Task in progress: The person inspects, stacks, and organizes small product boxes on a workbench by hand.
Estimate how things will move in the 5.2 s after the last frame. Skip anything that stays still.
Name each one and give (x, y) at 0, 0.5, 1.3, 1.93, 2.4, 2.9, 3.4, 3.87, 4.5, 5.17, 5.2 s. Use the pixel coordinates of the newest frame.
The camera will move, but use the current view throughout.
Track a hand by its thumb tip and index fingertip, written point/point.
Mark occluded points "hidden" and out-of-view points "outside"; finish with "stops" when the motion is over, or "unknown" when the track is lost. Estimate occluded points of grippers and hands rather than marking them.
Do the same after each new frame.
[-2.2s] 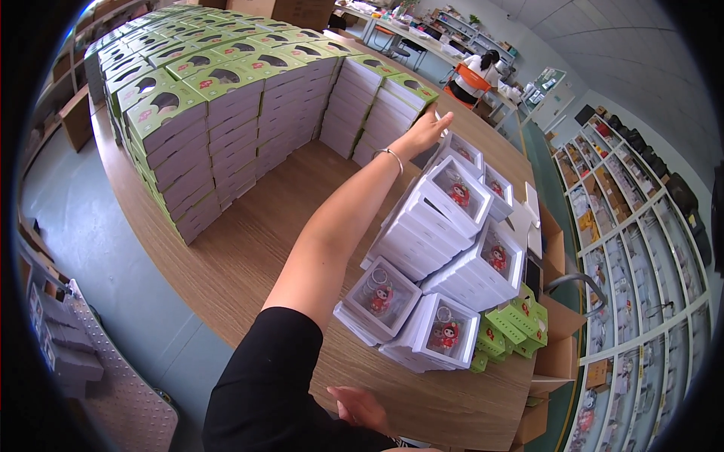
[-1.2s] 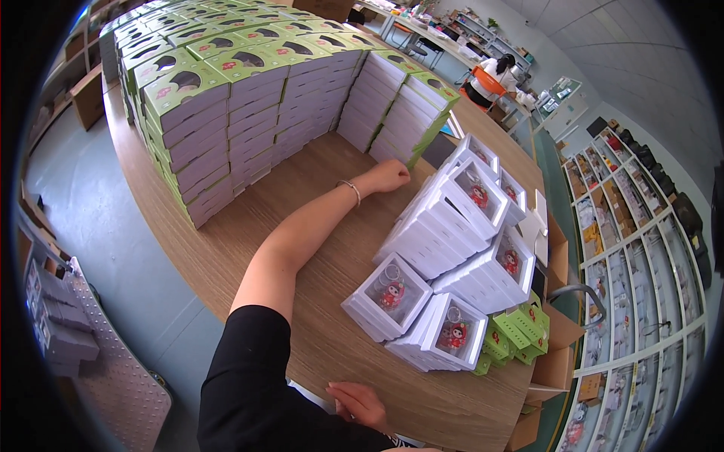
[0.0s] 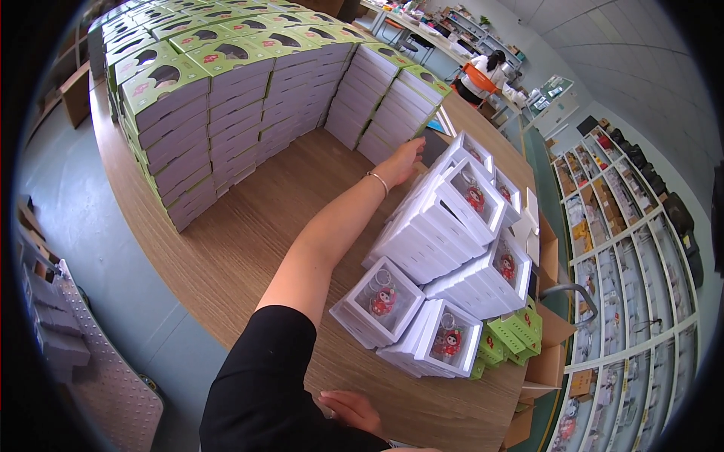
white keychain display case: (382, 299) (382, 299) (382, 299) (432, 320) (422, 405) (381, 430) (372, 423) (401, 440) (276, 315) (284, 323) (284, 323)
green windowed box sleeve: (517, 329) (517, 329) (517, 329) (534, 380) (492, 448) outside outside outside (307, 394) outside outside
green windowed box sleeve: hidden hidden hidden hidden (513, 327) (513, 327) (513, 327) (513, 327) (504, 313) (522, 361) (522, 369)
left hand: (425, 138)/(426, 144) (431, 158)/(434, 166) (379, 288)/(383, 250) (409, 363)/(429, 280) (388, 435)/(437, 364) outside/(368, 374) (379, 436)/(357, 370) outside/(380, 392) (261, 340)/(261, 265) (332, 315)/(368, 241) (342, 311)/(382, 240)
right hand: (335, 412)/(321, 397) (324, 406)/(320, 393) (465, 386)/(482, 366) (490, 389)/(544, 342) (444, 444)/(499, 394) (458, 447)/(463, 397) (442, 432)/(448, 394) (428, 451)/(434, 401) (499, 315)/(539, 291) (505, 365)/(535, 334) (501, 374)/(532, 341)

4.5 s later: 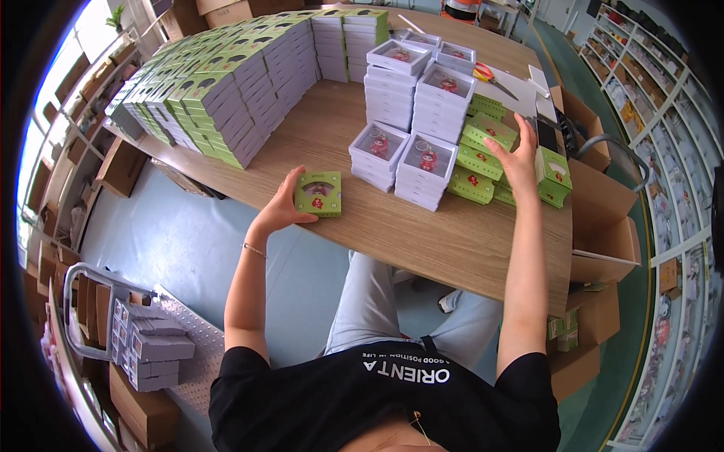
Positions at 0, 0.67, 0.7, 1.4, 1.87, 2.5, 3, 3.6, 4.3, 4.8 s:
green windowed box sleeve: (319, 193) (337, 201) stops
white keychain display case: (379, 144) (381, 144) (381, 144) (381, 173) (410, 213) (374, 236) (316, 178) (316, 178) (316, 178) hidden
green windowed box sleeve: (489, 134) (514, 162) (514, 167) (451, 220) (479, 240) (381, 242) (335, 194) stops
white keychain display case: hidden hidden hidden hidden (382, 154) (382, 154) (382, 154) (359, 152) (381, 215) (325, 179)
green windowed box sleeve: hidden hidden hidden (490, 138) (490, 138) (490, 138) (490, 138) (457, 199) (441, 229) (334, 185)
left hand: (315, 221)/(303, 166) (356, 177)/(362, 119) (363, 172)/(372, 115) (364, 212)/(362, 138) (381, 239)/(400, 167) (361, 274)/(373, 198) (332, 180)/(338, 113) (343, 189)/(344, 125) (369, 257)/(385, 176) (324, 220)/(316, 148)
right hand: (486, 138)/(521, 114) (508, 177)/(533, 149) (504, 185)/(531, 156) (423, 249)/(465, 196) (439, 268)/(477, 211) (398, 267)/(407, 211) (491, 144)/(517, 116) (442, 240)/(489, 172) (424, 262)/(468, 190) (403, 216)/(449, 155)

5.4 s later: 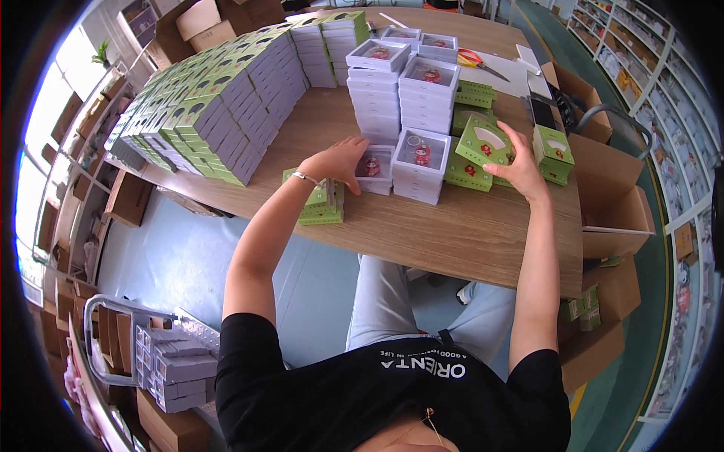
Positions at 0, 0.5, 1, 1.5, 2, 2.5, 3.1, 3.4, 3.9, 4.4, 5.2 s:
white keychain display case: (374, 164) (365, 165) (392, 212) (362, 207) (331, 187) (305, 171) (305, 171) (305, 171) (305, 171) hidden hidden
green windowed box sleeve: (484, 145) (434, 199) (459, 230) (366, 216) (325, 191) stops
white keychain display case: (421, 151) (421, 151) (421, 151) (421, 151) (421, 151) (428, 158) (423, 176) (427, 184) (445, 188) (297, 166) (297, 166)
green windowed box sleeve: hidden (476, 162) (476, 162) (476, 162) (473, 163) (482, 173) (479, 194) (484, 200) (456, 201) (302, 175) (324, 183)
green windowed box sleeve: hidden hidden hidden hidden hidden hidden hidden hidden (448, 235) (448, 220) (472, 197)
left hand: (355, 192)/(368, 139) (342, 202)/(340, 129) (380, 250)/(395, 156) (353, 246)/(359, 166) (359, 193)/(369, 123) (404, 186)/(411, 133) (398, 206)/(411, 138) (403, 214)/(414, 147) (432, 228)/(434, 143) (301, 206)/(289, 149) (402, 191)/(401, 135)
right hand: (483, 171)/(497, 125) (425, 235)/(449, 174) (439, 258)/(466, 185) (388, 240)/(408, 174) (473, 193)/(483, 140) (474, 196)/(497, 149) (468, 221)/(493, 164) (470, 227)/(492, 167) (464, 208)/(468, 157) (454, 252)/(448, 190) (450, 221)/(479, 180)

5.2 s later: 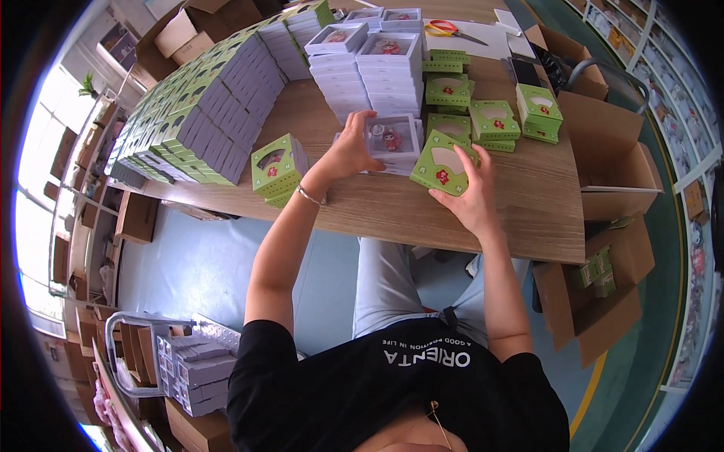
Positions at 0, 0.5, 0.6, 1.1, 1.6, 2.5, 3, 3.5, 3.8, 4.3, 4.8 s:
white keychain display case: (390, 137) (385, 145) (385, 148) (391, 173) (264, 143) (262, 152) (262, 152) (262, 152) hidden hidden hidden
green windowed box sleeve: (445, 164) (446, 167) (447, 169) (433, 181) (256, 149) (256, 166) (256, 166) (256, 166) (256, 166) hidden hidden
white keychain display case: hidden hidden hidden (394, 135) (394, 135) (398, 146) (392, 169) (397, 184) (253, 129) (251, 143) (251, 143)
green windowed box sleeve: (449, 127) (449, 127) (449, 127) (449, 127) (449, 127) (444, 171) (443, 181) (397, 192) (255, 135) (253, 150) (253, 150)
green windowed box sleeve: (494, 119) (494, 119) (494, 119) (494, 119) (494, 119) (494, 119) (494, 119) (494, 119) (494, 119) (498, 123) (457, 171)
left hand: (381, 168)/(373, 113) (372, 179)/(371, 113) (372, 181)/(370, 115) (396, 212)/(391, 124) (279, 180)/(252, 117) (386, 174)/(390, 120) (377, 202)/(400, 145) (400, 236)/(395, 143) (272, 167)/(238, 104) (357, 186)/(360, 117) (389, 182)/(380, 128)
right hand: (433, 192)/(456, 146) (438, 199)/(459, 147) (438, 201)/(459, 149) (420, 208)/(441, 151) (429, 146)/(456, 101) (441, 202)/(450, 152) (439, 211)/(445, 161) (420, 188)/(414, 140) (438, 148)/(456, 91) (506, 151)/(497, 100) (457, 202)/(461, 148)

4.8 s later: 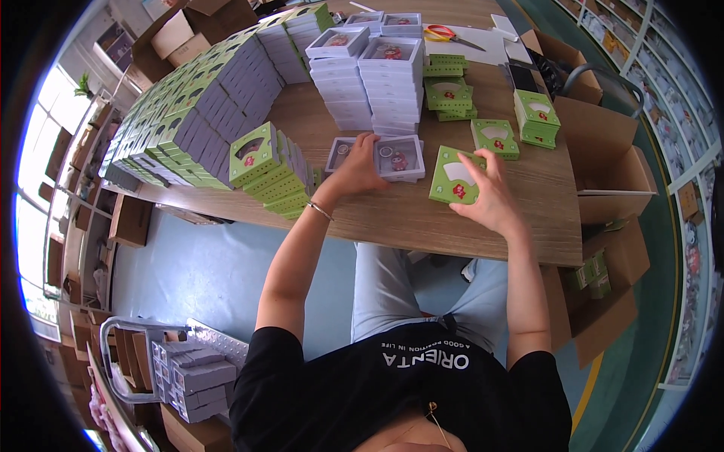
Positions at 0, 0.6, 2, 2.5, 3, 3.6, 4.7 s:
white keychain display case: (398, 157) (398, 183) (241, 142) (241, 142) (241, 142) (241, 142) hidden
green windowed box sleeve: (457, 176) (448, 190) (244, 153) stops
white keychain display case: hidden (402, 148) (398, 158) (407, 176) (408, 189) (412, 196) (236, 131)
green windowed box sleeve: (496, 138) (496, 138) (456, 171) (453, 189) (455, 196) (444, 200) (239, 137)
left hand: (388, 188)/(379, 134) (383, 213)/(387, 148) (387, 191)/(389, 137) (398, 203)/(400, 150) (394, 217)/(409, 158) (409, 232)/(419, 161) (264, 160)/(223, 98)
right hand: (457, 207)/(461, 154) (439, 218)/(446, 167) (452, 201)/(458, 149) (446, 218)/(457, 168) (446, 228)/(454, 173) (430, 229)/(439, 170) (465, 79)/(460, 64)

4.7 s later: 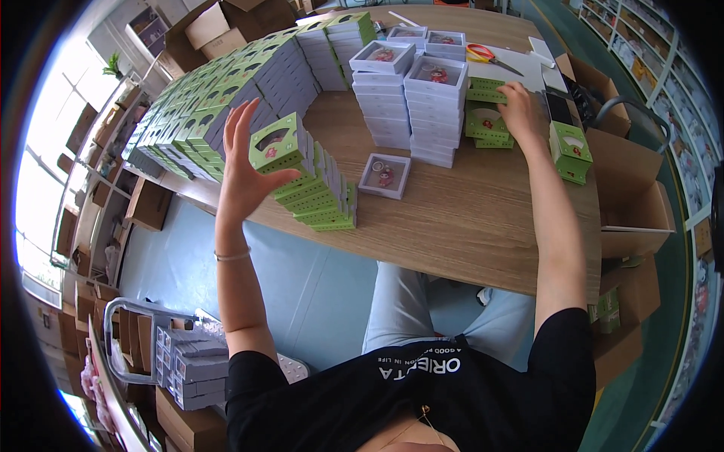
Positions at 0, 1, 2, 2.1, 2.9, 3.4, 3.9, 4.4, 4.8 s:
green windowed box sleeve: (336, 225) (336, 225) (336, 225) (336, 225) (323, 229) (332, 222) (316, 224) (338, 220) hidden
green windowed box sleeve: (328, 218) (328, 218) (328, 218) (328, 218) (319, 222) (329, 216) (312, 219) (335, 215) hidden
green windowed box sleeve: (313, 202) (313, 202) (313, 202) (313, 202) (312, 208) (323, 203) (307, 207) (332, 200) hidden
green windowed box sleeve: (307, 194) (307, 194) (307, 194) (307, 194) (306, 201) (320, 196) (304, 201) (329, 192) hidden
green windowed box sleeve: (299, 184) (299, 184) (299, 184) (299, 184) (307, 188) (321, 187) (310, 190) (332, 182) hidden
green windowed box sleeve: (292, 175) (292, 175) (292, 175) (292, 175) (297, 175) (314, 174) (307, 178) (331, 169) hidden
green windowed box sleeve: (284, 163) (284, 163) (284, 163) (284, 163) (306, 153) (322, 154) (324, 156) (338, 149) hidden
green windowed box sleeve: (275, 144) (275, 144) (275, 144) (275, 144) (297, 146) (316, 146) (316, 149) (334, 141) hidden
white keychain display case: (385, 175) (424, 205) (457, 223) (442, 223) (284, 117) (304, 112) (305, 113) (325, 106) (317, 122)
green windowed box sleeve: (488, 89) (475, 220) (461, 230) (445, 229) (288, 124) (307, 119) (311, 119) (328, 114) (317, 130)
left hand: (297, 170)/(259, 103) (416, 233)/(416, 180) (453, 257)/(440, 173) (449, 253)/(429, 172) (280, 158)/(307, 157) (294, 164)/(316, 159) (263, 146)/(289, 128) (290, 209)/(295, 197) (284, 195)/(296, 180)
right hand: (502, 104)/(498, 88) (476, 253)/(482, 202) (457, 255)/(469, 193) (459, 234)/(458, 176) (332, 140)/(324, 141) (354, 141)/(329, 155) (350, 115)/(324, 119) (354, 112)/(333, 132) (340, 163)/(330, 163)

